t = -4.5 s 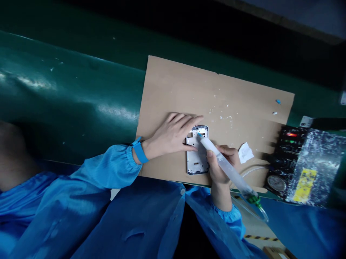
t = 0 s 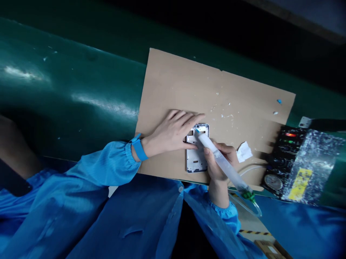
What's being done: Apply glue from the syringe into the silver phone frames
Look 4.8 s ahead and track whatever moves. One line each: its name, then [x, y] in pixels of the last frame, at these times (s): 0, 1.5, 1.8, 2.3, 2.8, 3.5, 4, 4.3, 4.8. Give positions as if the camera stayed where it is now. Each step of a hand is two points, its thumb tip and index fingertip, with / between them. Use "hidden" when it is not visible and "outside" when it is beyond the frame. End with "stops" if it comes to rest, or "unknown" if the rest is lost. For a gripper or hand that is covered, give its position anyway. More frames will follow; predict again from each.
glue syringe with blue tip: [222, 162] [243, 170] [268, 198] [255, 202] [241, 192] [222, 163] [220, 162] stops
silver phone frame: [197, 147] [243, 30] stops
silver phone frame: hidden [100, 35] outside [187, 128] [193, 138] [195, 146] stops
left hand: [197, 145]/[205, 117] [158, 18]/outside [117, 24]/outside [176, 135]/[188, 106] [194, 140]/[198, 110] [199, 150]/[204, 117] [200, 147]/[205, 117] [199, 150]/[204, 118] [204, 152]/[203, 120]
right hand: [203, 149]/[212, 146] [237, 156]/[237, 152] [261, 176]/[258, 174] [244, 179]/[243, 180] [224, 171]/[231, 161] [204, 150]/[209, 144] stops

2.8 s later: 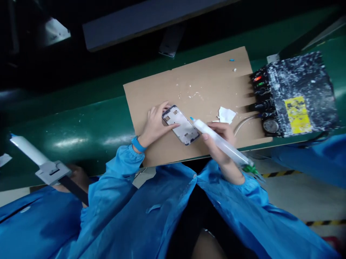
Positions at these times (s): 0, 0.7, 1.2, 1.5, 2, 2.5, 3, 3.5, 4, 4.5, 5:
glue syringe with blue tip: [223, 145] [202, 131] [203, 131] [202, 131] [200, 130] [200, 130] [201, 130] stops
left hand: [181, 126]/[171, 103] [185, 130]/[177, 106] [184, 128]/[177, 105] [185, 131]/[177, 106] [186, 129]/[177, 108] [186, 130]/[178, 107] [185, 129]/[177, 106] stops
right hand: [201, 134]/[206, 126] [186, 128]/[192, 123] [186, 129]/[193, 123] stops

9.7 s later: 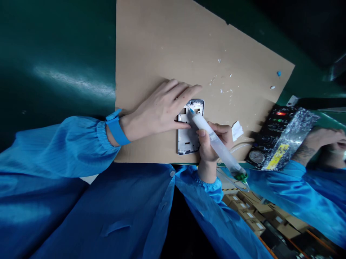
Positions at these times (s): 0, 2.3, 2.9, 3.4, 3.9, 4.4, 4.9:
glue syringe with blue tip: [216, 143] [214, 140] [230, 154] [235, 170] [223, 171] [212, 168] [217, 171]
silver phone frame: [190, 127] [188, 125] [175, 46] outside stops
silver phone frame: hidden hidden hidden hidden hidden [133, 0] [198, 127]
left hand: [190, 126]/[207, 89] [192, 127]/[202, 90] [180, 37]/outside outside unknown
right hand: [197, 131]/[208, 127] [195, 129]/[204, 123] [227, 141]/[224, 133] [238, 161]/[233, 154] [223, 160]/[220, 156] [211, 158]/[211, 151] [214, 159]/[214, 156]

